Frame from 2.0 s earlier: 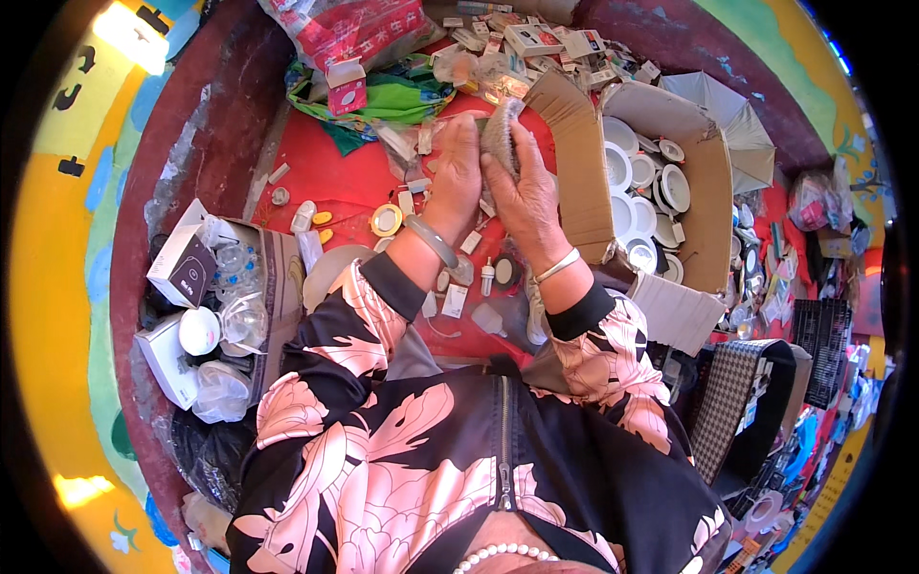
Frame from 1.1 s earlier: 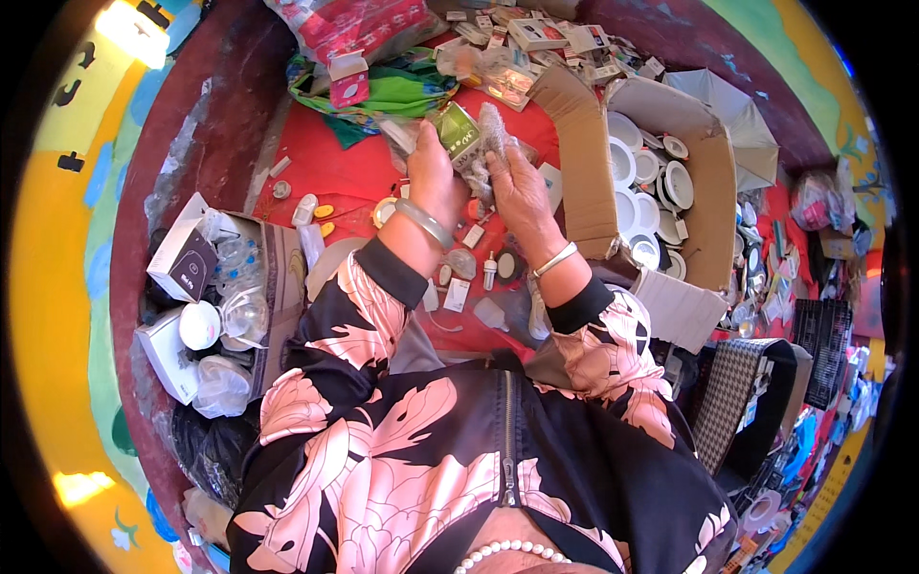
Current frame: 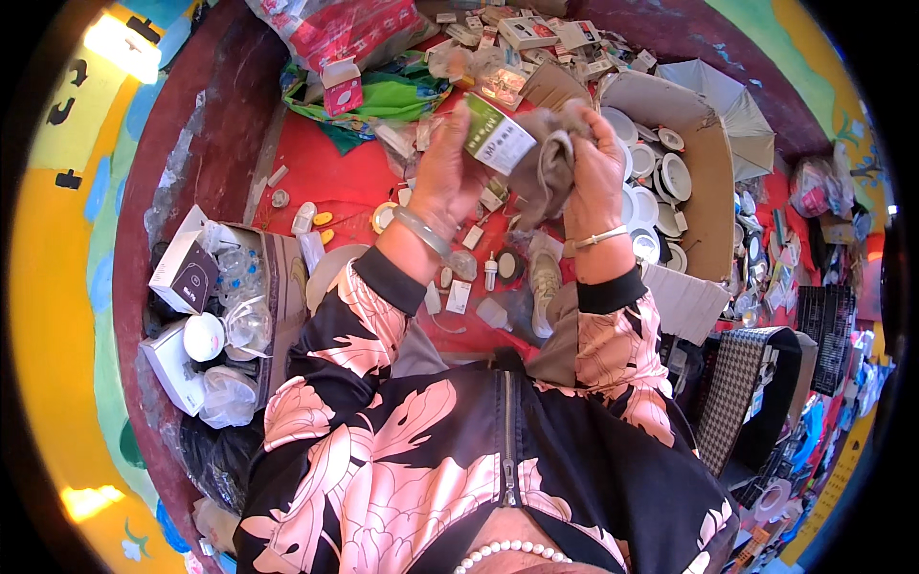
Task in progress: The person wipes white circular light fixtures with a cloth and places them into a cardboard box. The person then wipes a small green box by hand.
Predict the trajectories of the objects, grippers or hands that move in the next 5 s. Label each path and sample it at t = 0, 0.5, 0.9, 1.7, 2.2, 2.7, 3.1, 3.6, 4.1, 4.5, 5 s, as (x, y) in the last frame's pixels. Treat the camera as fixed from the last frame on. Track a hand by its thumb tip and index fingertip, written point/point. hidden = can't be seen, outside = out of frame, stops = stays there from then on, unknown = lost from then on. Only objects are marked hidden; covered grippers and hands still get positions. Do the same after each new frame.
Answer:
grey-brown wiping cloth: (546, 165) (530, 209) (730, 347) (731, 446) (723, 439) (716, 433) (710, 429) (716, 408) (721, 395) (724, 419) (720, 414)
small green and white box: (495, 135) (513, 113) (769, 273) (753, 417) hidden hidden hidden hidden hidden hidden hidden
left hand: (460, 108)/(488, 107) (456, 102)/(465, 88) (448, 115)/(457, 123) (427, 178)/(424, 186) (421, 192)/(422, 197) (427, 197)/(427, 203) (420, 199)/(421, 205) (420, 208)/(420, 212) (425, 210)/(423, 217) stops
right hand: (568, 124)/(574, 105) (539, 151)/(530, 136) (768, 313)/(769, 289) (749, 426)/(751, 424) (723, 402)/(727, 399) (731, 419)/(733, 417) (723, 414)/(723, 421) (728, 400)/(728, 411) (734, 388)/(733, 397) (739, 412)/(733, 418) (730, 404)/(725, 410)

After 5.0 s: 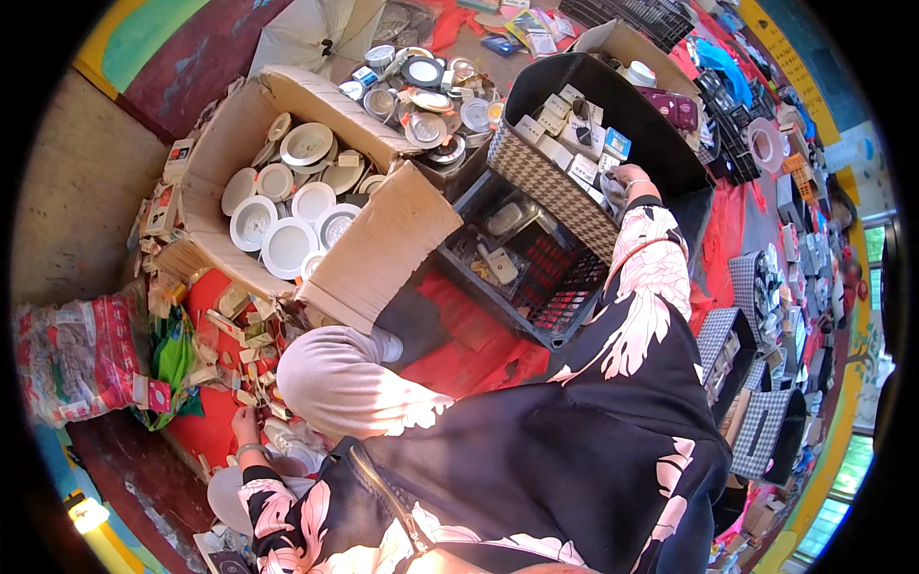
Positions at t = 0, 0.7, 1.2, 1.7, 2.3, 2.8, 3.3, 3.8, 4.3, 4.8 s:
grey-brown wiping cloth: (612, 188) (646, 237) hidden hidden hidden (658, 192) (280, 379) (211, 347) (228, 428) (222, 413)
left hand: (250, 404)/(254, 406) (252, 401)/(257, 403) (252, 398)/(258, 399) (253, 400)/(257, 403) (264, 402)/(268, 405) (259, 403)/(262, 406) (250, 431)/(258, 434) (268, 421)/(276, 419) (263, 340)/(272, 346) (267, 327)/(264, 336)
right hand: (608, 171)/(612, 178) (622, 214)/(628, 198) (612, 238)/(607, 219) (598, 212)/(594, 197) (596, 206)/(589, 208) (630, 161)/(644, 165) (222, 337)/(239, 340) (174, 309)/(175, 308) (233, 418)/(223, 421) (235, 415)/(220, 414)

